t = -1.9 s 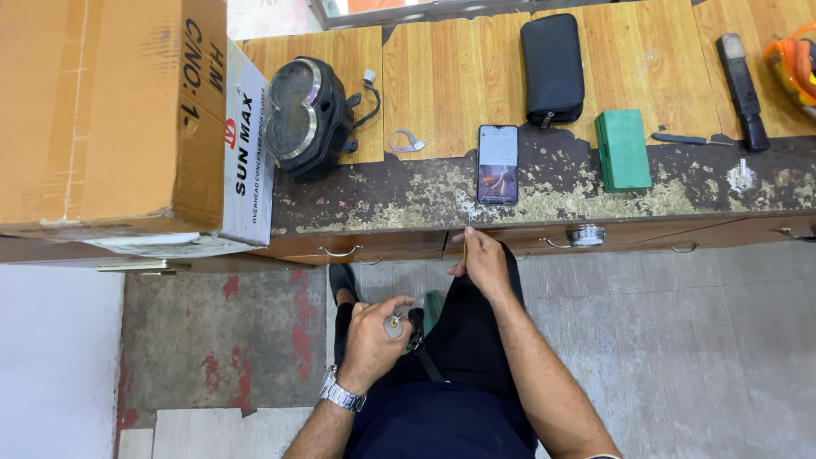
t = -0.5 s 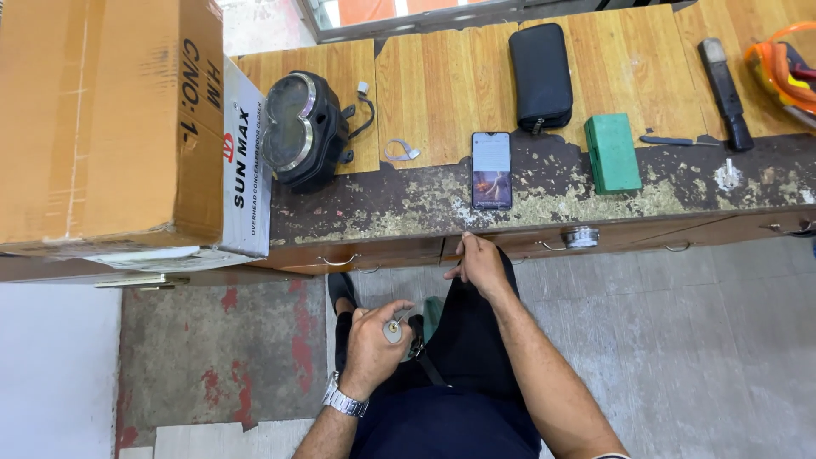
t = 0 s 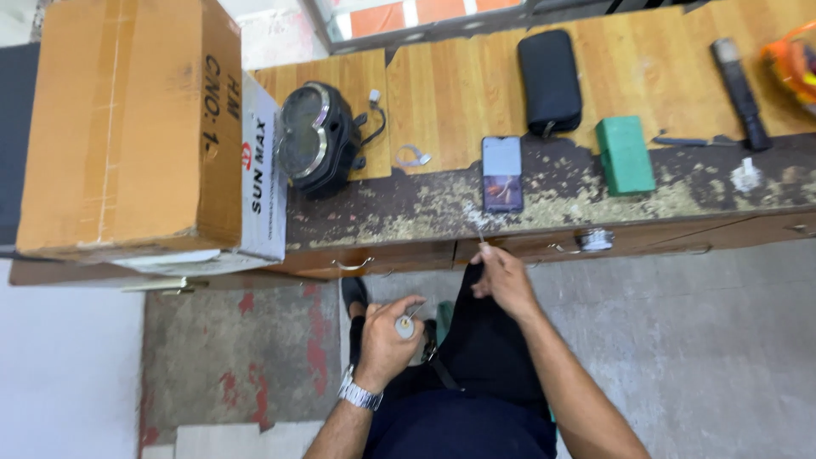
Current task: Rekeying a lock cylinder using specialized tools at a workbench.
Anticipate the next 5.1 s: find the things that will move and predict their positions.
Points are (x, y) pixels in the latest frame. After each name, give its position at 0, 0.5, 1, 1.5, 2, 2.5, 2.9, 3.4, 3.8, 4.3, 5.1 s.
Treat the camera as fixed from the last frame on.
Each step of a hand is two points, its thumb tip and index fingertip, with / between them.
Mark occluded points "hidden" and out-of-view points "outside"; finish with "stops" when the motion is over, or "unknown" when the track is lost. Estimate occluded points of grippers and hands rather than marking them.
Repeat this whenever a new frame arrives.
silver lock cylinder: (404, 326) (436, 320) (438, 327) (436, 330) (435, 332) (437, 332) stops
lock pick with orange-brown handle: (483, 245) (478, 325) (479, 330) (476, 324) (476, 336) (479, 335) (479, 333) (477, 338) (476, 338) (484, 331) (476, 340)
thin metal tension wrench: hidden (462, 291) (459, 296) (455, 300) (455, 302) (458, 302) (460, 303) (459, 303) (460, 304) (467, 310) (461, 305)
left hand: (416, 321)/(426, 303) (448, 308)/(458, 292) (445, 313)/(455, 298) (446, 320)/(451, 303) (445, 319)/(452, 303) (450, 322)/(454, 303) (451, 323)/(456, 304) (449, 321)/(455, 304) (448, 320)/(456, 305) (456, 328)/(461, 310) (451, 324)/(457, 305)
right hand: (484, 248)/(473, 263) (480, 332)/(471, 316) (478, 337)/(469, 313) (471, 328)/(454, 317) (465, 340)/(456, 330) (467, 338)/(456, 327) (464, 337)/(454, 326) (465, 340)/(454, 331) (464, 340)/(453, 330) (473, 334)/(459, 330) (462, 342)/(452, 333)

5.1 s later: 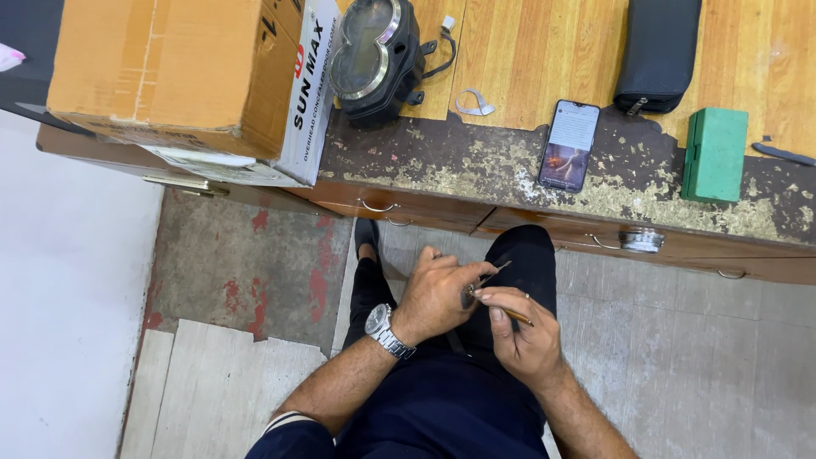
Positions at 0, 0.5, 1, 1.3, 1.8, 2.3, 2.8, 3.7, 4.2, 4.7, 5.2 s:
silver lock cylinder: (468, 296) (469, 293) (469, 290) (469, 292) (468, 296) (467, 301) (460, 273) (466, 237) (469, 238) (473, 242) (463, 216)
lock pick with orange-brown handle: (509, 311) (509, 317) (503, 326) (511, 307) (516, 300) (518, 300) (559, 283) (519, 255) (481, 288) (473, 292) hidden
thin metal tension wrench: (495, 272) (493, 267) (493, 263) (492, 265) (495, 273) (494, 271) (493, 270) (490, 239) (469, 261) (463, 265) hidden
left hand: (479, 288)/(491, 270) (477, 286)/(491, 266) (482, 282)/(488, 264) (480, 281)/(489, 264) (482, 286)/(492, 269) (484, 285)/(489, 283) (476, 265)/(483, 266) (486, 229)/(492, 223) (486, 218)/(495, 199) (510, 245)/(489, 239) (465, 190)/(471, 218)
right hand: (494, 310)/(484, 298) (493, 310)/(485, 298) (486, 314)/(480, 302) (499, 302)/(489, 289) (503, 299)/(490, 291) (504, 298)/(490, 290) (550, 269)/(516, 267) (504, 250)/(505, 246) (463, 285)/(472, 291) (445, 288)/(455, 293) (477, 262)/(468, 276)

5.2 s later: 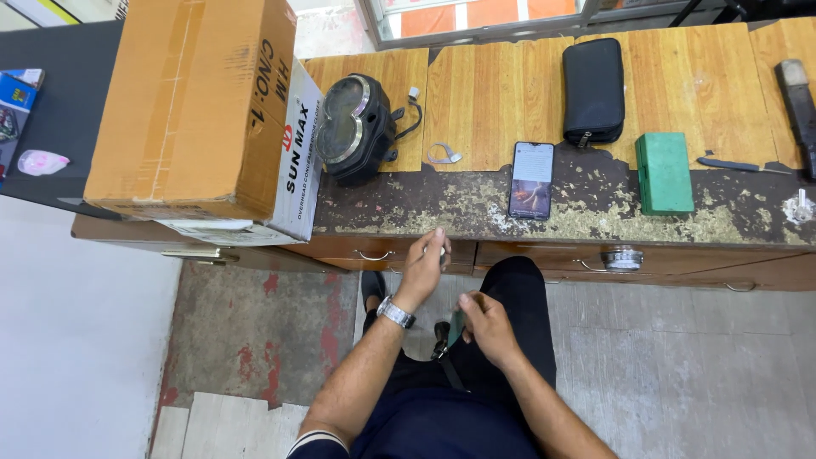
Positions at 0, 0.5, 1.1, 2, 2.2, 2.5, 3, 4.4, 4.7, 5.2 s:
silver lock cylinder: (441, 254) (443, 205) (442, 203) (445, 204) (448, 200) hidden hidden (463, 208) (476, 236) (479, 335)
thin metal tension wrench: hidden hidden (440, 223) (437, 223) hidden hidden hidden (456, 232) (469, 276) (452, 376)
left hand: (439, 230)/(450, 255) (448, 173)/(453, 201) (452, 169)/(455, 200) (456, 173)/(463, 202) (462, 166)/(468, 196) (470, 161)/(467, 188) (458, 172)/(448, 197) (493, 205)/(478, 207) (515, 222)/(498, 230) (534, 327)/(500, 333)
right hand: (462, 296)/(456, 311) (460, 297)/(457, 307) (472, 300)/(470, 311) (589, 223)/(577, 232) (598, 204)/(583, 213) (599, 172)/(586, 187) (580, 240)/(577, 222) (578, 222)/(571, 231) (496, 305)/(488, 318) (569, 245)/(554, 263)

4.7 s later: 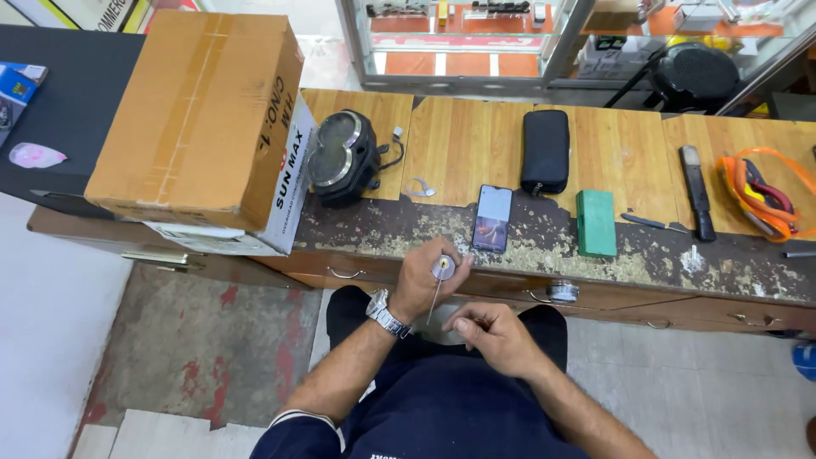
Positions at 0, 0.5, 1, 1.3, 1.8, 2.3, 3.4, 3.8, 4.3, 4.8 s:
silver lock cylinder: (442, 266) (441, 340) (446, 330) (443, 323) (443, 318) (438, 321) (431, 322) (436, 321) (430, 319) (431, 326)
lock pick with orange-brown handle: hidden (529, 286) (497, 337) (475, 371) (468, 372) (464, 373) (483, 361) (468, 373) (456, 373) (480, 365)
thin metal tension wrench: (435, 297) (419, 370) (444, 359) (448, 345) (448, 337) (444, 340) (448, 337) (443, 341) (436, 340) (447, 341)
left hand: (472, 259)/(459, 264) (480, 335)/(456, 340) (469, 330)/(459, 326) (467, 320)/(453, 321) (460, 305)/(446, 320) (456, 307)/(442, 323) (449, 307)/(436, 324) (450, 305)/(435, 322) (445, 303)/(430, 321) (449, 308)/(437, 324)
right hand: (454, 321)/(446, 332) (513, 279)/(501, 293) (477, 346)/(469, 357) (447, 374)/(451, 368) (448, 359)/(458, 364) (444, 363)/(455, 370) (457, 356)/(465, 359) (446, 366)/(458, 372) (436, 365)/(452, 374) (455, 359)/(467, 367)

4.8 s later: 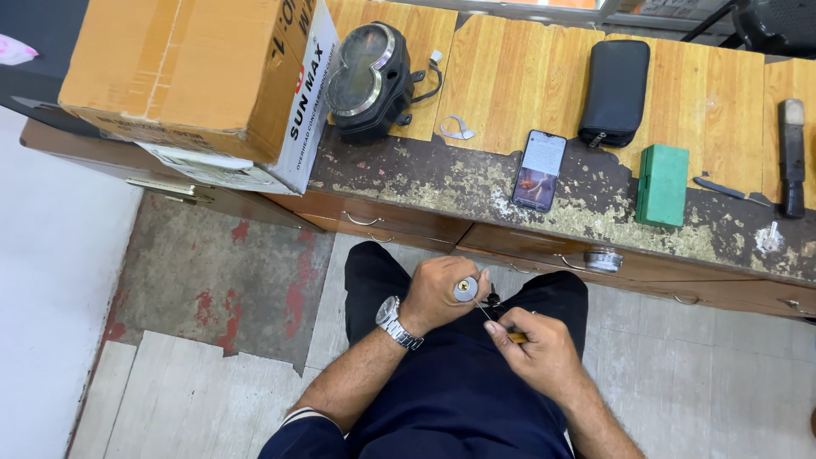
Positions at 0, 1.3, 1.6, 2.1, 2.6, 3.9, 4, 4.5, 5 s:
silver lock cylinder: (465, 289) (472, 284) (470, 279) (480, 275) (479, 283) (494, 298) stops
lock pick with orange-brown handle: (516, 337) (488, 347) (491, 338) (539, 296) (534, 274) (540, 261) (539, 262) (537, 265) (534, 267)
thin metal tension wrench: (481, 307) (474, 311) (473, 303) (501, 284) (465, 309) (507, 279) (506, 281) stops
left hand: (488, 271)/(472, 287) (490, 271)/(471, 285) (494, 277)/(472, 282) (474, 278)/(494, 269) (473, 276)/(495, 280) (502, 315)/(491, 287) (504, 314)/(494, 286) (504, 318)/(508, 296) (506, 318)/(512, 295)
right hand: (489, 327)/(501, 338) (464, 338)/(482, 349) (468, 330)/(486, 342) (520, 286)/(524, 306) (518, 260)/(526, 281) (522, 247)/(513, 265) (520, 248)/(511, 265) (512, 250)/(508, 266) (510, 254)/(507, 267)

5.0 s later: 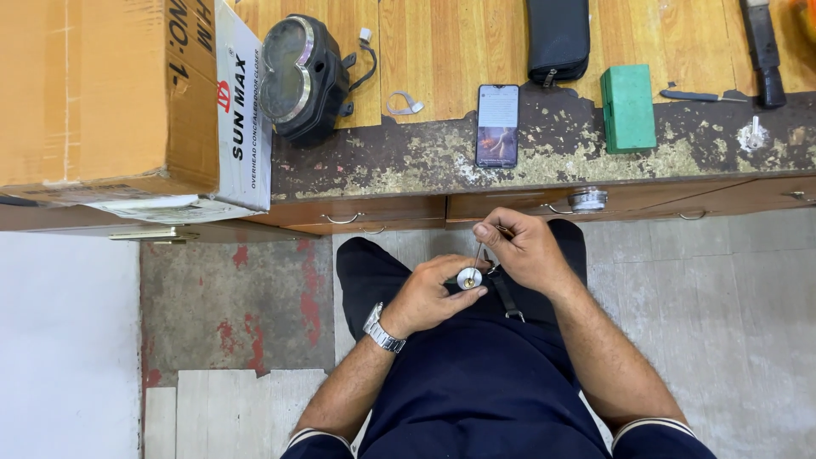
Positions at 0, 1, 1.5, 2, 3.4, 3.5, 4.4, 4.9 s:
silver lock cylinder: (469, 278) (452, 271) (424, 270) (416, 277) (416, 263) stops
lock pick with orange-brown handle: (505, 231) (514, 234) (503, 265) (493, 287) (489, 290) (482, 298) (461, 305) (467, 301)
thin metal tension wrench: (477, 258) (472, 254) (453, 272) (444, 284) (439, 276) (437, 279) stops
left hand: (487, 289)/(488, 264) (474, 275)/(468, 262) (453, 265)/(434, 269) (443, 262)/(426, 273) (446, 258)/(426, 264) (448, 258)/(429, 262) (446, 248)/(445, 237) (440, 247)/(445, 235)
right hand: (478, 223)/(478, 237) (486, 223)/(486, 243) (475, 258)/(481, 275) (466, 289)/(476, 300) (462, 291)/(475, 303) (453, 300)/(467, 310) (435, 308)/(446, 319) (443, 303)/(457, 314)

